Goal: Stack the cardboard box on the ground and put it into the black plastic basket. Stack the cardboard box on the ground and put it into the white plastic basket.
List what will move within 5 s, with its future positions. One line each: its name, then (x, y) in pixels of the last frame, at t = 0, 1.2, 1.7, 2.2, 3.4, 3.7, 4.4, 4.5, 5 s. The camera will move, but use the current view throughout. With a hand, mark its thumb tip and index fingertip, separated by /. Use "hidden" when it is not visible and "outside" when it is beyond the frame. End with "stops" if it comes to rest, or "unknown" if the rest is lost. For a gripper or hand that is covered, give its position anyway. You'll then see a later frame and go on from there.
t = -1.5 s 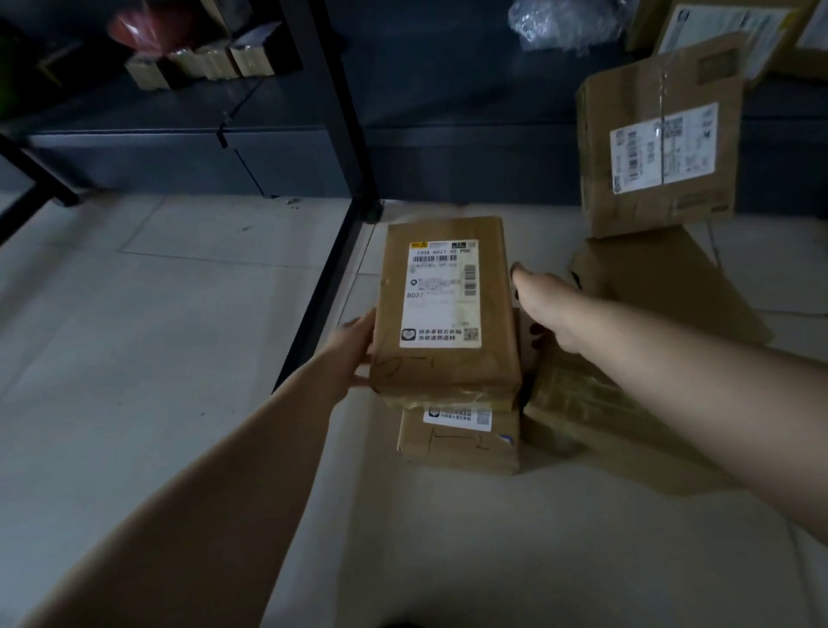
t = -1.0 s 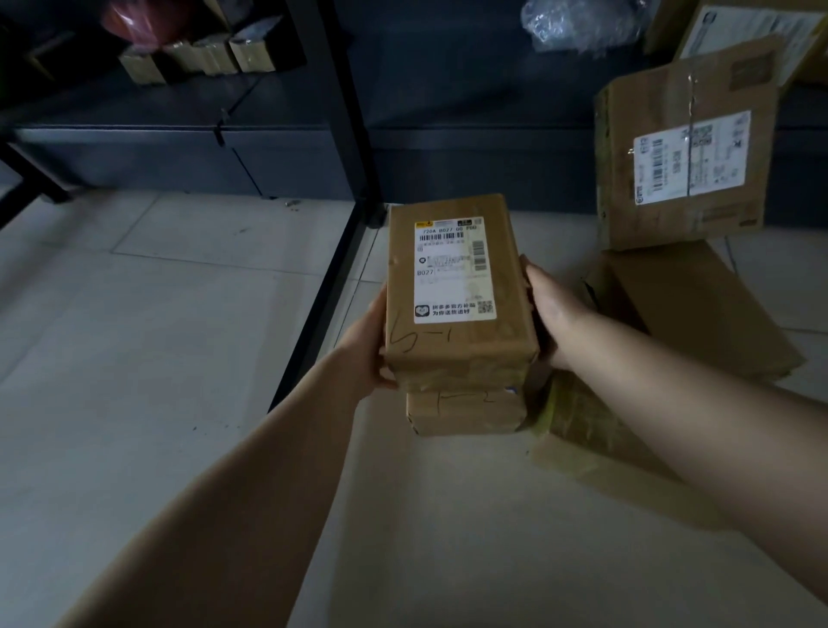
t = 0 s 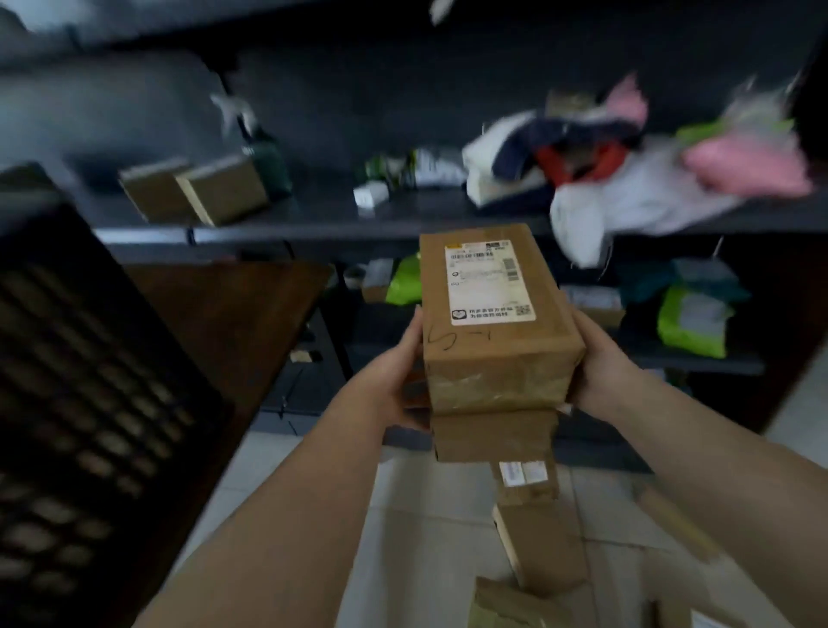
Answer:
cardboard box marked S-1: (495, 315) hidden hidden hidden outside outside outside outside hidden

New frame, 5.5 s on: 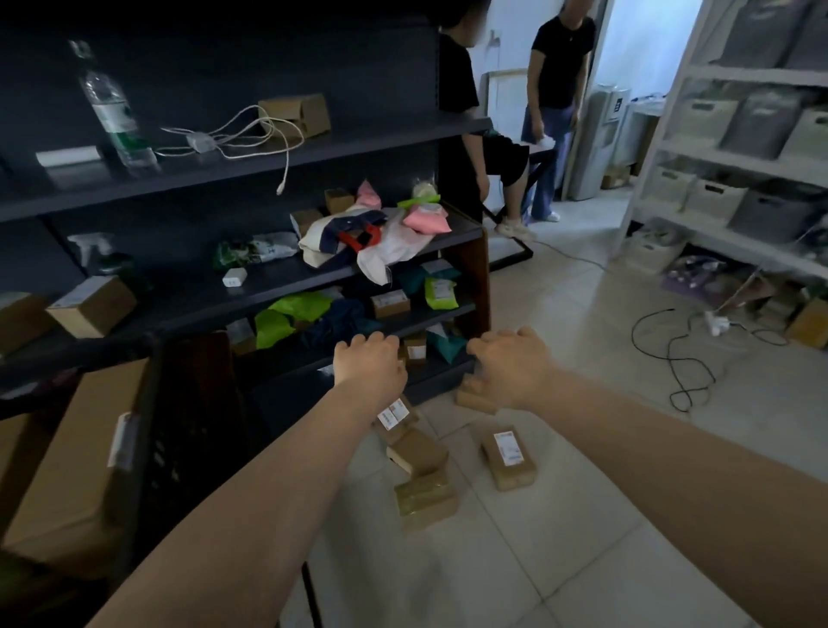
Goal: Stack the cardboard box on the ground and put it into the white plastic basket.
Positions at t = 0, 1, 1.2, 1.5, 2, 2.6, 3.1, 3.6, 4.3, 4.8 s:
worn cardboard box with QR print: (393, 416) (393, 416) (393, 416) (389, 413) (369, 429) (376, 469) (389, 464) stops
left hand: (400, 363)/(392, 345) (375, 357)/(367, 348) (376, 403)/(371, 395) (377, 435)/(370, 430) (363, 443)/(351, 437) (374, 471)/(361, 462) (403, 457)/(403, 456) (404, 450)/(402, 441) (398, 463)/(397, 456) (409, 463)/(409, 461)
right hand: (460, 375)/(469, 350) (395, 352)/(391, 341) (397, 393)/(395, 384) (400, 417)/(405, 393) (376, 441)/(380, 425) (388, 459)/(385, 447) (405, 463)/(412, 431) (416, 433)/(419, 425) (416, 443)/(418, 432) (419, 453)/(425, 444)

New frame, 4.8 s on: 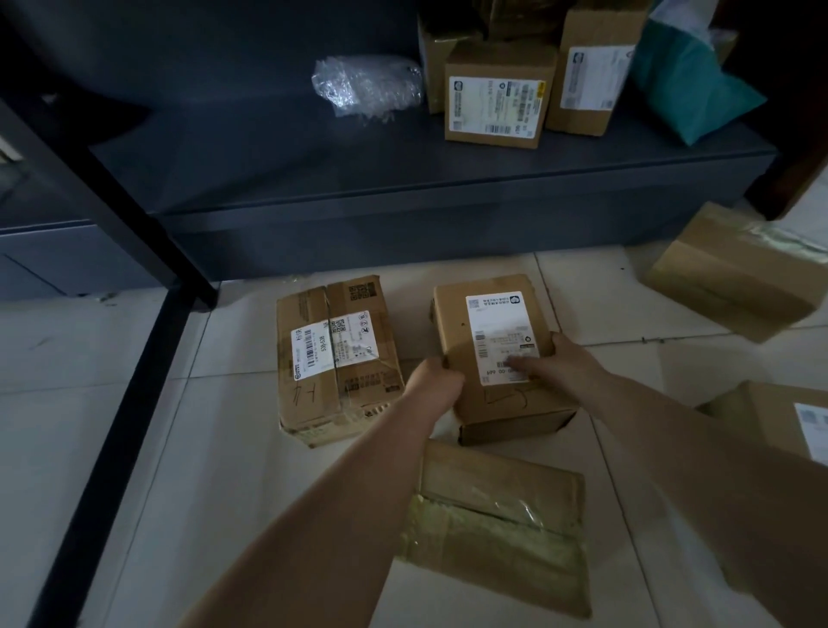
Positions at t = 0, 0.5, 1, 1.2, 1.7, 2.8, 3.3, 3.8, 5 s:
worn cardboard box with QR print: (338, 356) (338, 356) (338, 356) (291, 394) hidden hidden hidden hidden hidden
cardboard box with label and scribble: (499, 352) (381, 242) (328, 307) (328, 297) outside hidden hidden hidden hidden
left hand: (460, 377)/(465, 369) (322, 277)/(317, 251) (253, 334)/(271, 355) (257, 320)/(290, 340) outside unknown
right hand: (503, 360)/(526, 344) (397, 248)/(420, 218) (391, 278)/(376, 311) (376, 270)/(358, 327) unknown

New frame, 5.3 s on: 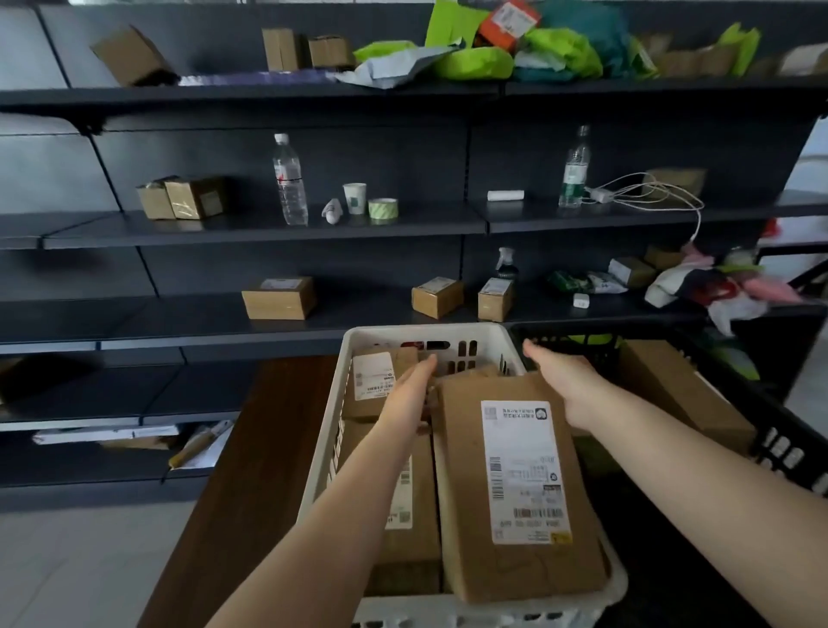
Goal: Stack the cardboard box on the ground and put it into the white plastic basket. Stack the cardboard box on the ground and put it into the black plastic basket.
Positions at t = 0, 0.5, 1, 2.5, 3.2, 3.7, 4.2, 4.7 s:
left hand: (439, 353)/(432, 371) (440, 324)/(436, 323) (572, 381)/(554, 369) outside outside outside (763, 481)/(752, 473) (745, 496)/(736, 489)
right hand: (521, 339)/(518, 358) (491, 312)/(487, 318) (633, 386)/(625, 374) outside outside outside (787, 483)/(781, 476) (763, 503)/(749, 475)

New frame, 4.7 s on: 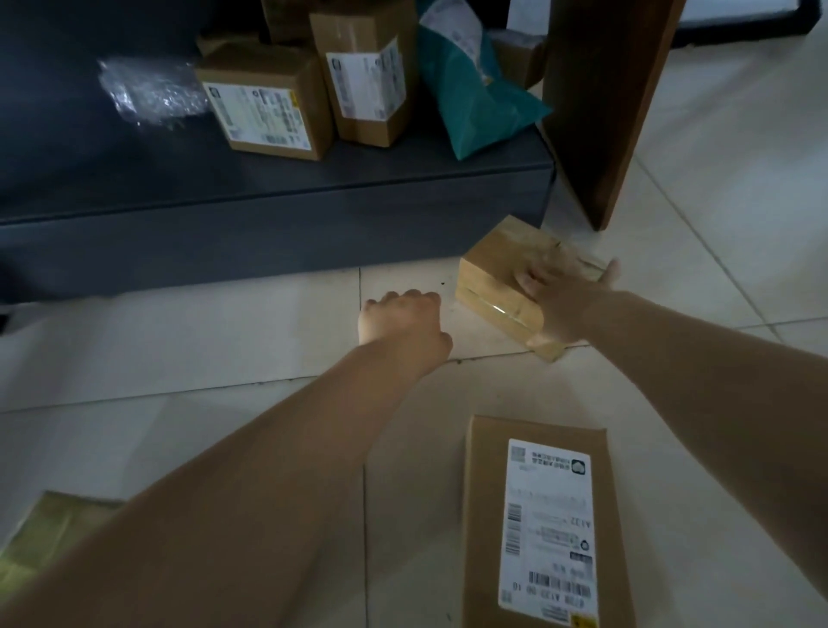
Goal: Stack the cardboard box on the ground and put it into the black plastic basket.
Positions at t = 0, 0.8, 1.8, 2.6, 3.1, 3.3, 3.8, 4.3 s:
small cardboard box with yellowed label: (524, 282) (413, 319) (358, 374) (334, 411) stops
large cardboard box with white label: (547, 524) (547, 524) (547, 524) (547, 524) (546, 532) (525, 458) (509, 323) (327, 358)
left hand: (436, 322)/(432, 303) (352, 396)/(347, 376) (309, 385)/(325, 367) (334, 419)/(337, 371) (514, 582)/(471, 459) (500, 480)/(456, 423) (469, 361)/(452, 309) (176, 350)/(208, 346)
right hand: (521, 335)/(516, 262) (402, 366)/(393, 282) (310, 403)/(406, 314) (398, 400)/(409, 344) (513, 566)/(514, 429) (499, 470)/(539, 375) (514, 353)/(553, 293) (383, 311)/(379, 325)

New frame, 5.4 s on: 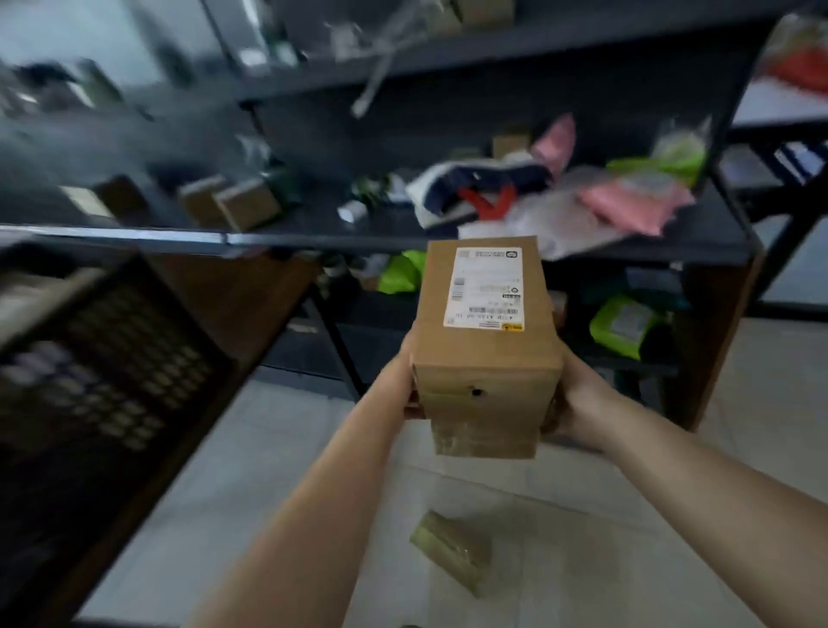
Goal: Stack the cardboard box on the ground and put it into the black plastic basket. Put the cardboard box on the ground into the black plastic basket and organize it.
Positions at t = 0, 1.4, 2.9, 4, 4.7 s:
small cardboard box with yellowed label: (485, 438) outside hidden hidden hidden
large cardboard box with white label: (485, 326) outside outside hidden hidden
cardboard box with yellow tape: (452, 550) (452, 550) (452, 550) (446, 557) (439, 572)
left hand: (433, 334)/(447, 367) outside (109, 513)/(149, 447) (425, 548)/(414, 526) (411, 553)/(400, 560)
right hand: (533, 321)/(504, 359) outside (123, 564)/(179, 499) (450, 583)/(479, 563) (460, 582)/(469, 585)

